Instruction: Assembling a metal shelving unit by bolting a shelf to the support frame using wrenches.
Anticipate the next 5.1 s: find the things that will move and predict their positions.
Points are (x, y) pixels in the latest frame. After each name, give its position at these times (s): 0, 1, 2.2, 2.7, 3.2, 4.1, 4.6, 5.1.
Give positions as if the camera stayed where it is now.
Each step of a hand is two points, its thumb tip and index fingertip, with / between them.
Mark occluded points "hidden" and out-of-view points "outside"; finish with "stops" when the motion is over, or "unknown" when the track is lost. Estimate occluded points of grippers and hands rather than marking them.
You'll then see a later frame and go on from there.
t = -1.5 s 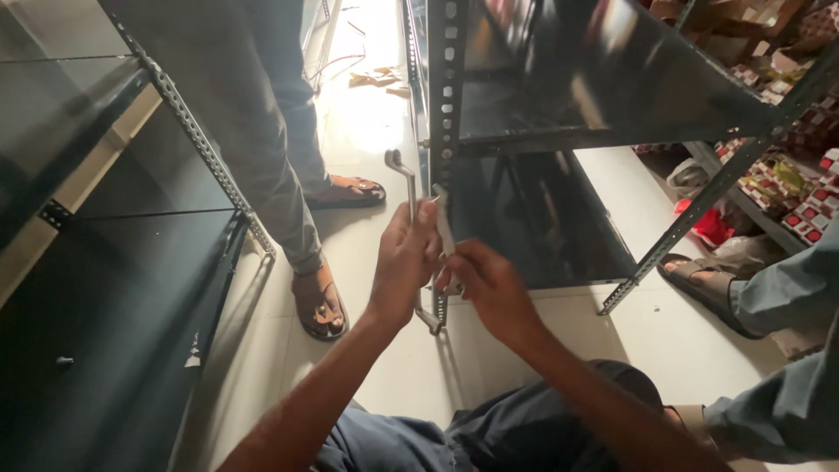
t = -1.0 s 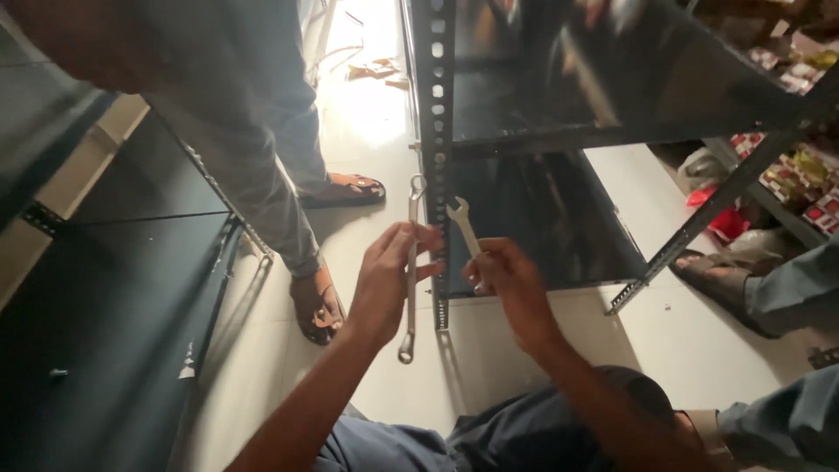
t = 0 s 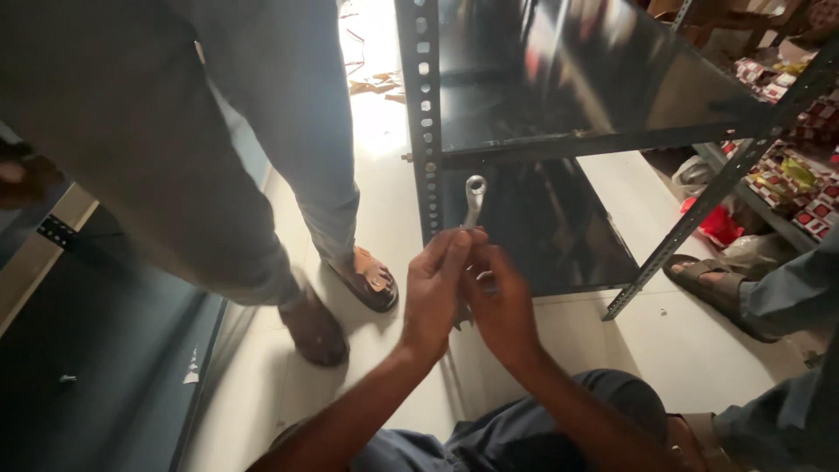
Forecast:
long offset ring spanner: (467, 243) (471, 208) hidden hidden hidden hidden hidden hidden
short open-end wrench: (464, 299) (387, 211) hidden (400, 209) (415, 203) (421, 211) stops
left hand: (461, 239)/(481, 238) (401, 148)/(406, 147) (419, 160)/(420, 162) (406, 169)/(417, 159) (419, 177)/(426, 166) (418, 162)/(426, 162) (416, 167)/(421, 167) (419, 175)/(421, 159)
right hand: (460, 273)/(463, 253) (478, 169)/(469, 187) (458, 172)/(439, 174) (467, 171)/(452, 171) (463, 173)/(446, 169) (461, 176)/(441, 175) (460, 172)/(445, 172) (456, 164)/(441, 167)

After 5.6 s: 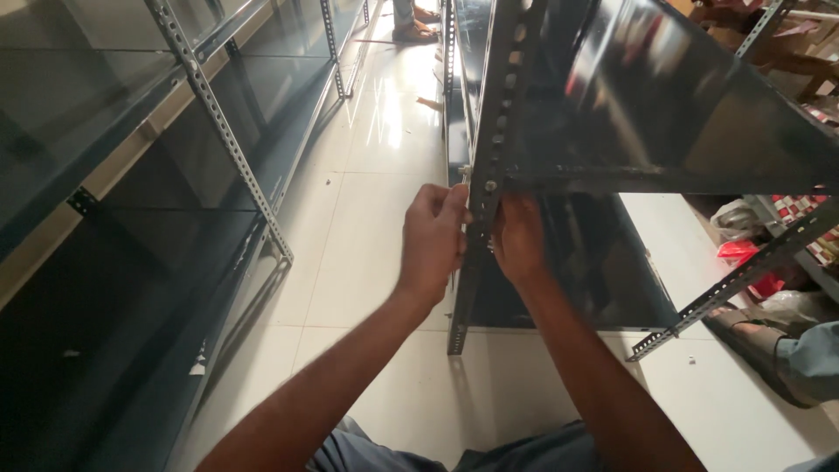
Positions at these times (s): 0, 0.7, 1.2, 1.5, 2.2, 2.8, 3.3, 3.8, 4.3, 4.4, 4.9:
short open-end wrench: (460, 239) (442, 223) (426, 211) (430, 216) (438, 228) (431, 224) (437, 229) hidden hidden hidden hidden
left hand: (462, 188)/(464, 203) (457, 193)/(455, 204) (436, 197)/(434, 189) (450, 196)/(446, 181) (464, 196)/(448, 197) (459, 185)/(450, 191) (464, 181)/(448, 188) (466, 205)/(454, 185) (469, 214)/(461, 218) (464, 207)/(452, 204) (461, 208)/(447, 201)
right hand: (506, 186)/(485, 189) (501, 191)/(481, 201) (507, 193)/(488, 197) (502, 195)/(483, 196) (501, 195)/(485, 195) (495, 196)/(477, 197) (496, 195)/(479, 195) (502, 196)/(484, 204) (500, 205)/(485, 216) (502, 206)/(485, 218) (497, 201)/(483, 206)

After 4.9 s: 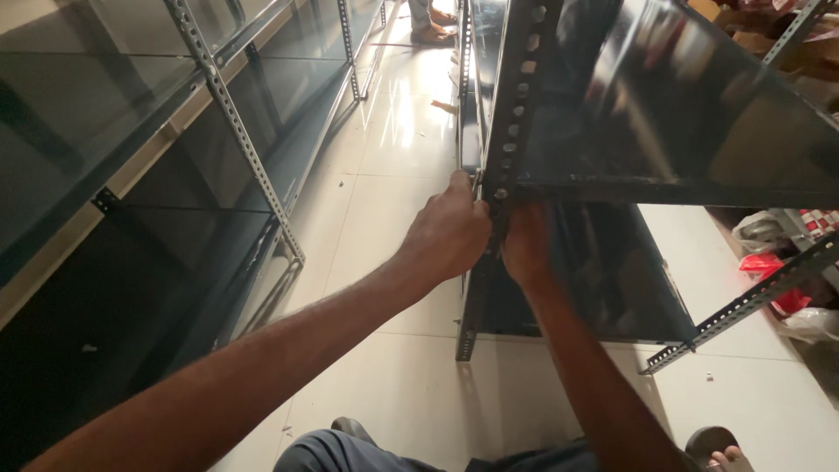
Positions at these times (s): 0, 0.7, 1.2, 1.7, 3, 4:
long offset ring spanner: hidden hidden hidden hidden (499, 406) (541, 372)
left hand: (479, 203)/(464, 196) (480, 222)/(451, 178) (484, 213)/(458, 189) (476, 212)/(454, 177) (456, 366)/(460, 362) (463, 347)/(463, 354)
right hand: (517, 195)/(502, 200) (514, 201)/(503, 203) (510, 197)/(496, 204) (515, 195)/(502, 203) (499, 366)/(489, 372) (497, 374)/(492, 369)

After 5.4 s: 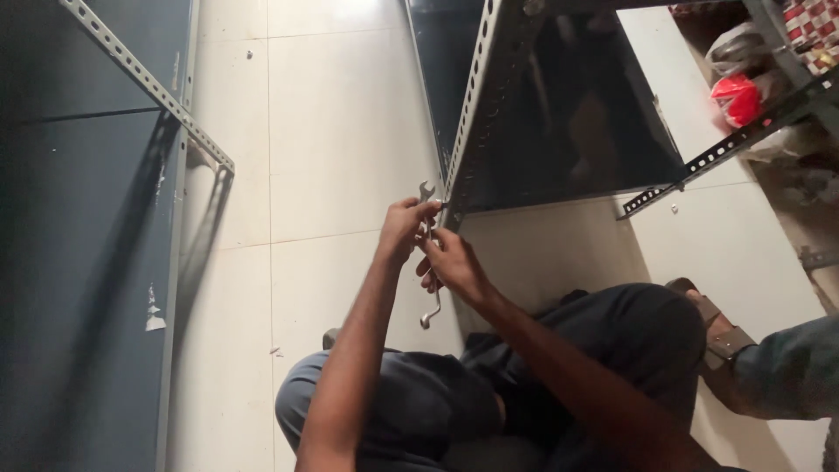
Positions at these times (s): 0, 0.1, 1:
long offset ring spanner: (434, 273) (432, 256) (430, 267)
right hand: (420, 237)/(418, 244) (421, 235)/(419, 240) (420, 253)/(420, 262)

